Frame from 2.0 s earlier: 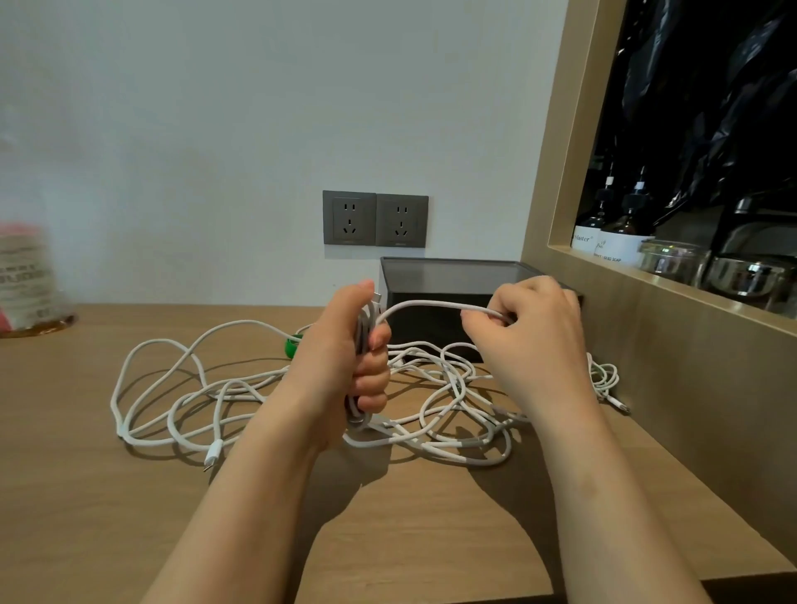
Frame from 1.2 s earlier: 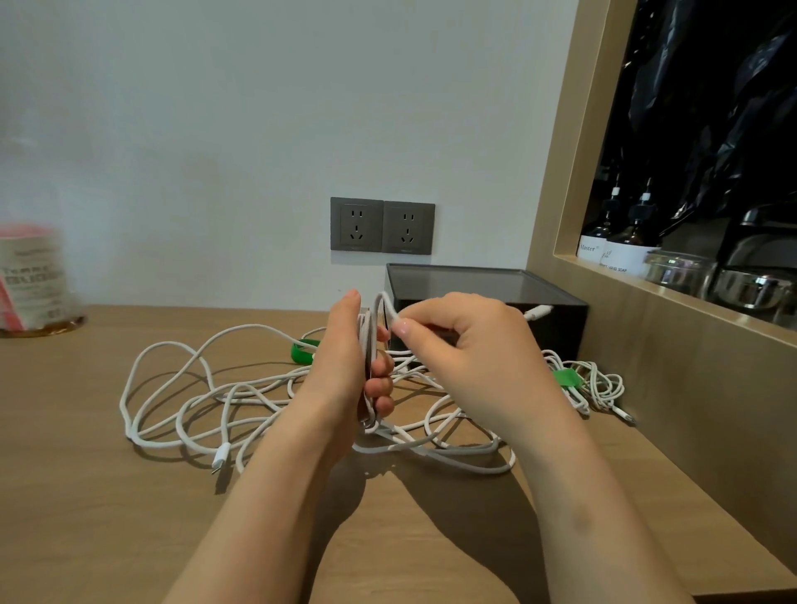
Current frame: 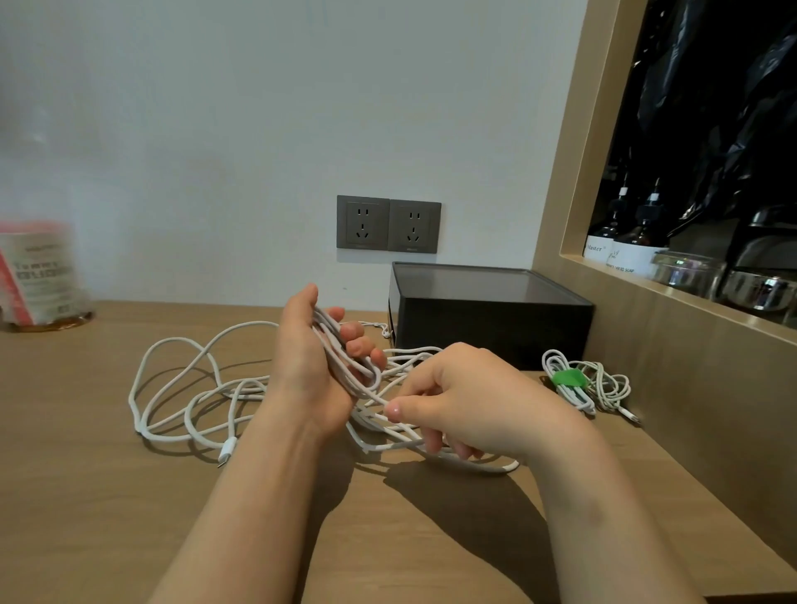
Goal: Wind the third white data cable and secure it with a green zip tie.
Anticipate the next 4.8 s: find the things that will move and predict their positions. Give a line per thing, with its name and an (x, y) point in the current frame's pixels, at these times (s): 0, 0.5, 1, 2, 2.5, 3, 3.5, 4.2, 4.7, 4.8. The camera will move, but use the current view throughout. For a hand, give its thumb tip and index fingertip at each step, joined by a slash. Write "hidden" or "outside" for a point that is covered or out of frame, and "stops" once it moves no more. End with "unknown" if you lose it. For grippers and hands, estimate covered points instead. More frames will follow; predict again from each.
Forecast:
coiled white data cable: (345, 357) (343, 359) (334, 352) (373, 362) (341, 328) (307, 311) (281, 317) (281, 311) (388, 391) (383, 412)
green cable tie strap: (306, 347) (306, 347) (306, 347) (306, 347) (306, 347) (306, 347) (306, 347) (349, 302) (439, 412) (448, 446)
left hand: (321, 282)/(346, 313) (310, 280)/(367, 287) (305, 266)/(352, 306) (383, 296)/(395, 322) (379, 322)/(368, 340) (324, 298)/(303, 315) (296, 308)/(286, 329) (304, 302)/(287, 327) (439, 393)/(425, 413) (419, 412)/(418, 435)
right hand: (378, 401)/(383, 425) (371, 393)/(411, 436) (417, 372)/(409, 368) (396, 332)/(397, 331) (394, 339)/(394, 359) (371, 322)/(364, 331) (339, 334)/(334, 331) (377, 295)/(378, 299) (442, 397)/(442, 406) (447, 422)/(452, 430)

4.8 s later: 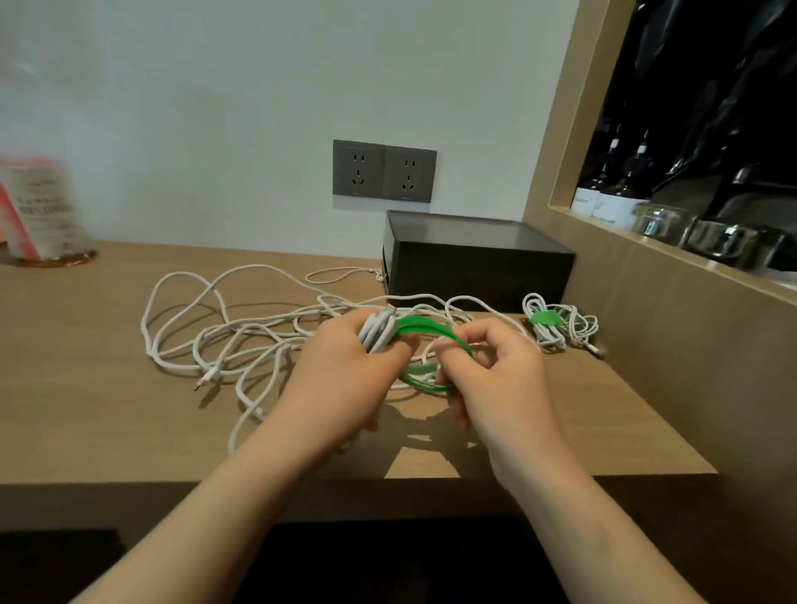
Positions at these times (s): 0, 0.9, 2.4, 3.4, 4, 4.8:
coiled white data cable: (379, 331) (321, 398) (393, 362) (412, 388) (414, 371) (415, 371)
green cable tie strap: (432, 346) (436, 318) (433, 421) (449, 371) (476, 353) (498, 350)
left hand: (409, 333)/(408, 349) (345, 318)/(335, 345) (418, 359)/(401, 365) (426, 382)/(412, 369) (421, 398)/(426, 345) (404, 348)/(408, 359)
right hand: (433, 342)/(437, 347) (520, 345)/(506, 327) (433, 381)/(437, 381) (401, 384)/(410, 359) (439, 362)/(442, 347) (496, 299)/(492, 294)

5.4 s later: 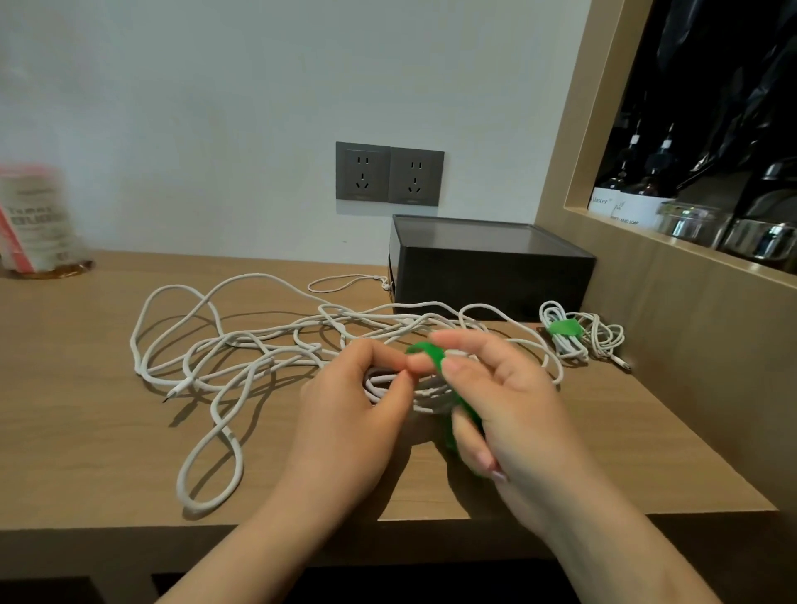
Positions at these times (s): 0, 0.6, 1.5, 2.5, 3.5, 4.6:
coiled white data cable: (405, 386) (396, 364) (401, 347) (414, 347) (405, 345) (421, 347)
green cable tie strap: (432, 359) (403, 367) (396, 354) (420, 350) (402, 352) (425, 359)
left hand: (413, 368)/(419, 369) (375, 346)/(390, 334) (363, 339)/(388, 336) (419, 353)/(419, 346) (390, 354)/(394, 347) (415, 366)/(412, 323)
right hand: (446, 350)/(422, 335) (426, 372)/(410, 385) (409, 366)/(398, 374) (427, 360)/(417, 357) (407, 367)/(392, 371) (421, 368)/(407, 377)

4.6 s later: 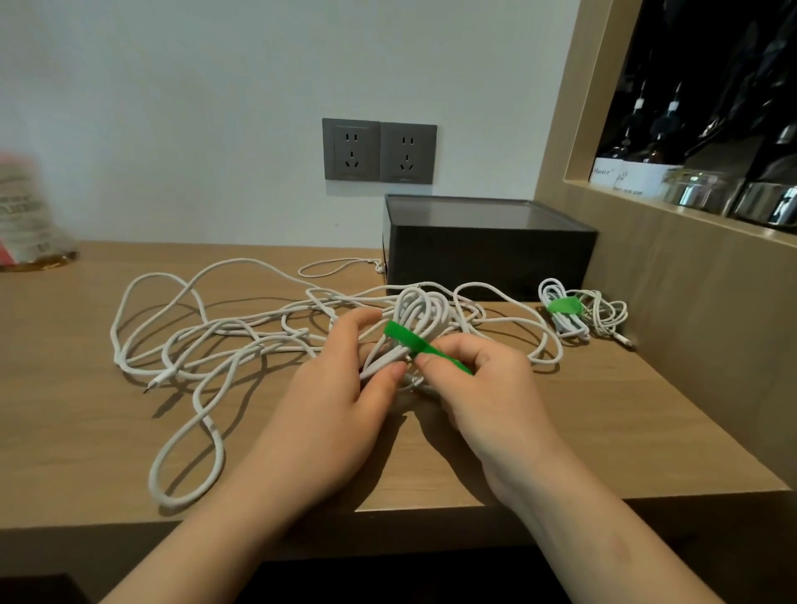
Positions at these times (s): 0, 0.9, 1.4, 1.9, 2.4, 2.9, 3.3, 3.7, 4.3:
coiled white data cable: (408, 329) (403, 338) (407, 339) (389, 338) (421, 355) (431, 435) (428, 419) (407, 380) (378, 354)
green cable tie strap: (413, 341) (394, 343) (391, 348) (379, 348) (414, 372) (421, 357) (437, 326) (424, 314) (444, 348)
left hand: (403, 349)/(398, 303) (379, 363)/(409, 356) (387, 347)/(395, 362) (365, 317)/(375, 347) (416, 338)/(410, 368) (425, 438)/(415, 437) (428, 396)/(406, 407) (406, 366)/(392, 366) (362, 336)/(385, 339)
right hand: (410, 351)/(394, 361) (402, 343)/(382, 359) (396, 346)/(399, 375) (379, 358)/(376, 374) (413, 364)/(403, 348) (419, 385)/(403, 376) (422, 341)/(411, 341) (407, 343)/(393, 332) (382, 352)/(407, 328)

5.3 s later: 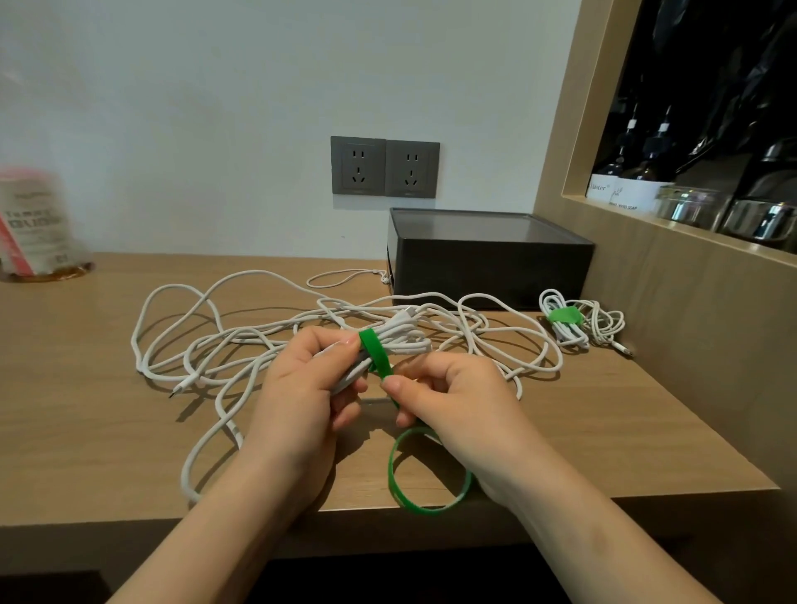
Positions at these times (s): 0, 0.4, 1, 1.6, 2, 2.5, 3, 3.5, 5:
coiled white data cable: (380, 349) (387, 353) (423, 432) (427, 407) (406, 373) (382, 358) (356, 340) (365, 338) (397, 356)
green cable tie strap: (389, 380) (395, 394) (416, 416) (427, 376) (408, 361) (391, 354) (375, 354) (368, 355) (391, 355)
left hand: (351, 333)/(360, 351) (363, 345)/(361, 360) (412, 407)/(410, 422) (420, 377)/(415, 391) (388, 347)/(389, 361) (362, 332)/(376, 329) (327, 319)/(348, 318) (334, 326)/(356, 333) (376, 331)/(395, 365)
right hand: (379, 376)/(375, 378) (373, 386)/(361, 364) (434, 360)/(412, 368) (421, 349)/(440, 297) (440, 351)/(450, 279) (443, 345)/(442, 277) (488, 319)/(439, 285) (376, 351)/(350, 388) (396, 349)/(387, 342)

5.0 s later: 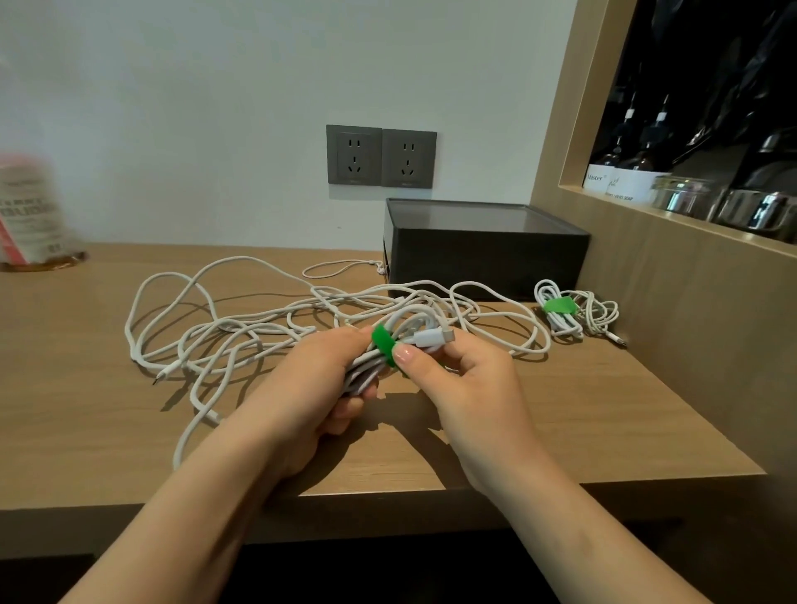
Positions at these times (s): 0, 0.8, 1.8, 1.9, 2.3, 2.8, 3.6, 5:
coiled white data cable: (391, 344) (403, 333) (395, 327) (395, 327) (403, 350) (408, 415) (421, 413) (372, 318)
green cable tie strap: (385, 342) (400, 334) (390, 333) (390, 333) (395, 353) (400, 415) (420, 399) (371, 328)
left hand: (370, 319)/(389, 354) (387, 340)/(398, 334) (375, 343)/(399, 347) (375, 343)/(388, 354) (375, 360)/(375, 372) (379, 417)/(390, 421) (403, 390)/(404, 412) (350, 320)/(368, 325)
right hand: (389, 336)/(380, 329) (405, 323)/(392, 345) (394, 352)/(381, 352) (392, 354)/(385, 353) (419, 381)/(397, 361) (447, 362)/(411, 375) (415, 331)/(439, 246) (381, 368)/(378, 371)

